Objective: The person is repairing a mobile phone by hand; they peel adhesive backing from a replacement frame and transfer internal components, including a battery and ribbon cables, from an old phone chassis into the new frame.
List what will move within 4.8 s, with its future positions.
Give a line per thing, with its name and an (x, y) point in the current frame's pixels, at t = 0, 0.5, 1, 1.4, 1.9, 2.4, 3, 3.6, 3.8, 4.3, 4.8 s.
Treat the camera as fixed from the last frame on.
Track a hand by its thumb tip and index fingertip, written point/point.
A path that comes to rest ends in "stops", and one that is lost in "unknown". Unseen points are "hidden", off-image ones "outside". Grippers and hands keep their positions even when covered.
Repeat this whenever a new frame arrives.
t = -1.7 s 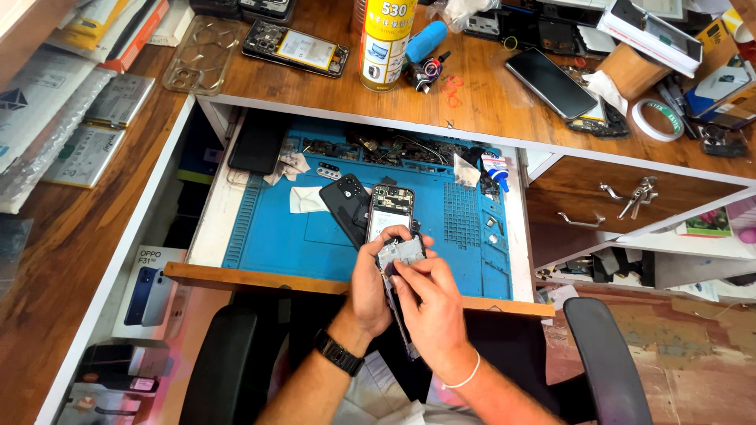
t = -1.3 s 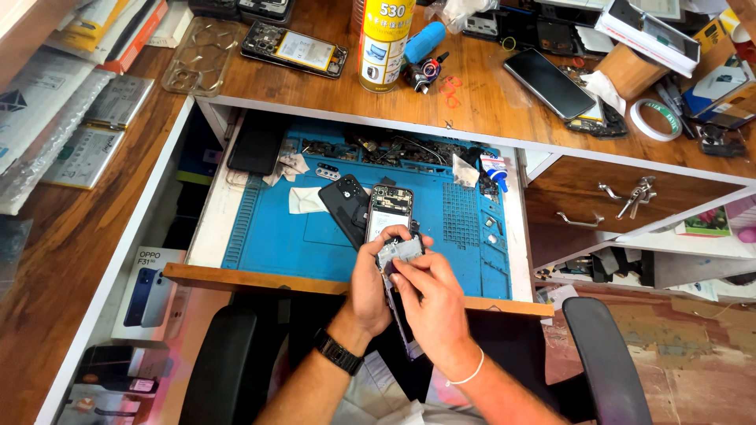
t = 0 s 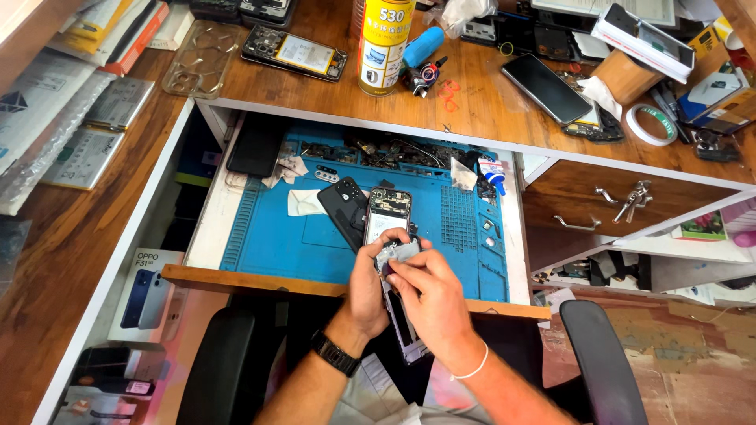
small black pry tool: (387, 270) (387, 274) (389, 272) (389, 271) (391, 270) (393, 272) (393, 275) (390, 274) (392, 275) (395, 277) (405, 279)
right hand: (393, 275)/(392, 259) (392, 283)/(396, 266) (394, 279)/(394, 263) (396, 277)/(394, 262) (398, 278)/(396, 263) (402, 281)/(397, 265) (399, 287)/(394, 269) (397, 285)/(396, 267) (400, 287)/(396, 268) (403, 289)/(397, 270) (402, 280)/(400, 269)

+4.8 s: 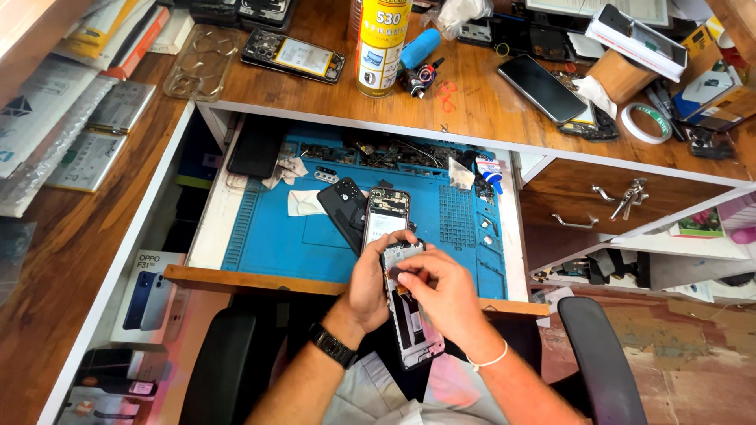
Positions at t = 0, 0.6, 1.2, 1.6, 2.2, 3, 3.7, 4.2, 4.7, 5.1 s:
small black pry tool: (405, 277) (417, 284) (419, 286) (419, 288) (420, 291) (418, 293) (420, 294) (423, 295) (431, 299) (438, 302)
left hand: (385, 235)/(411, 241) (388, 239)/(414, 244) (399, 244)/(422, 248) stops
right hand: (402, 279)/(401, 268) (398, 285)/(403, 277) (409, 290)/(415, 283) (412, 292)/(416, 283) (412, 294)/(415, 285) (411, 296)/(416, 286) (410, 296)/(415, 287) (411, 296)/(417, 288) (431, 287)/(425, 271) (415, 294)/(419, 286)

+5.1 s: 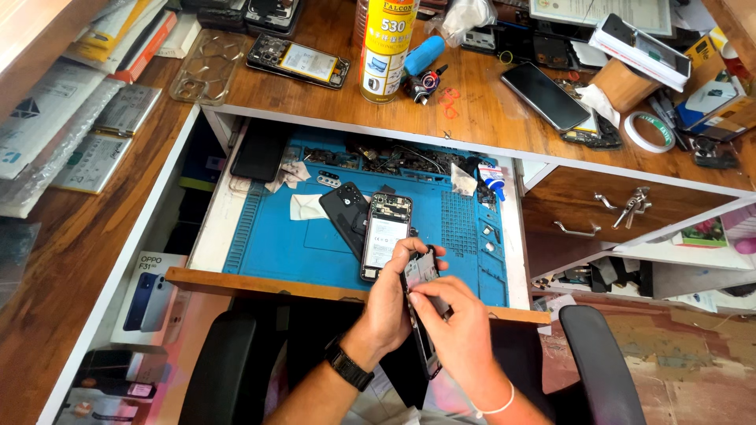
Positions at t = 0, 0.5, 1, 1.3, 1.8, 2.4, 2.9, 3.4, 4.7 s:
phone frame with grey metal backplate: (424, 312) (426, 313) (427, 305) (426, 305) (413, 335) (425, 340) (427, 341) (427, 333) (423, 339)
small gold and black ribbon cable: hidden hidden hidden hidden (446, 297) (463, 279) (463, 281) (463, 302) (445, 273)
left hand: (400, 248)/(421, 252) (406, 251)/(426, 252) (409, 251)/(427, 250) (404, 247)/(425, 248) (425, 266)/(439, 268) (450, 283)/(452, 287) (451, 285)/(455, 288) (462, 290)/(457, 285) (442, 273)/(439, 275)
right hand: (416, 298)/(420, 289) (419, 293)/(421, 292) (423, 295)/(427, 293) (423, 294)/(425, 291) (471, 283)/(454, 284) (489, 289)/(466, 282) (491, 292)/(473, 278) (473, 283)/(468, 280) (476, 283)/(463, 278)

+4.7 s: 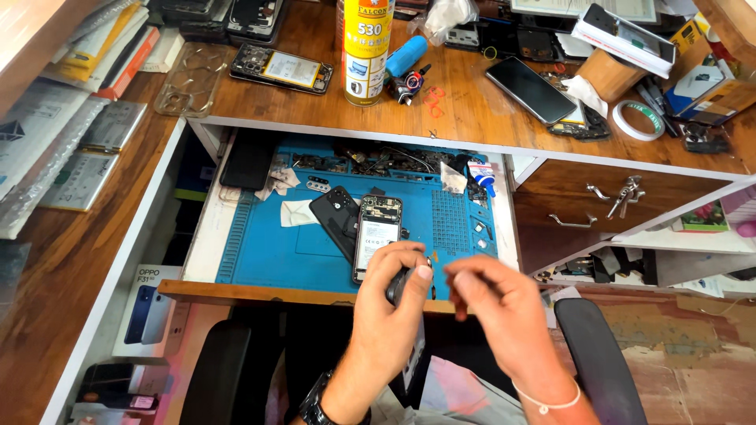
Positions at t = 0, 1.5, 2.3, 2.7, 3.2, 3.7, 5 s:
phone frame with grey metal backplate: (410, 336) (419, 329) (426, 339) (427, 340) (425, 346) (418, 340) (392, 303)
small gold and black ribbon cable: (430, 269) (423, 261) (433, 273) (423, 274) (420, 282) (424, 284) hidden
left hand: (426, 270)/(424, 271) (422, 271)/(419, 268) (434, 278)/(438, 282) (436, 278)/(442, 280) (438, 289)/(438, 285) (425, 295)/(429, 286) (414, 290)/(412, 289)
right hand: (463, 278)/(451, 273) (446, 284)/(444, 282) (463, 285)/(468, 276) (462, 290)/(472, 278) (462, 288)/(464, 283) (453, 293)/(460, 288) (451, 300)/(461, 297)

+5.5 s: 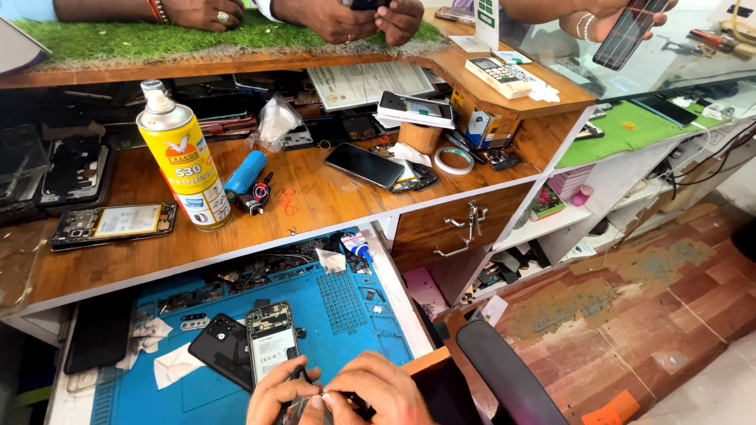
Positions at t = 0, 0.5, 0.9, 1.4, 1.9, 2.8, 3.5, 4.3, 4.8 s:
phone frame with grey metal backplate: (295, 411) (292, 409) (293, 409) (291, 407) (290, 406) (289, 404) (292, 396) (298, 412) outside
small gold and black ribbon cable: hidden hidden hidden hidden (305, 393) (294, 399) (326, 358) (367, 304) (342, 288)
left hand: (314, 388)/(311, 390) (313, 390)/(308, 396) (311, 391)/(306, 393) (311, 389)/(304, 391) (308, 387)/(304, 388) (308, 389)/(303, 389) (311, 390)/(306, 383) (259, 372)/(273, 358) (222, 365)/(249, 361)
right hand: (331, 397)/(338, 390) (325, 401)/(334, 393) (324, 401)/(332, 391) (324, 398)/(333, 390) (328, 393)/(335, 388) (328, 398)/(335, 394) (327, 396)/(335, 393) (383, 307)/(387, 305) (364, 289)/(368, 290)

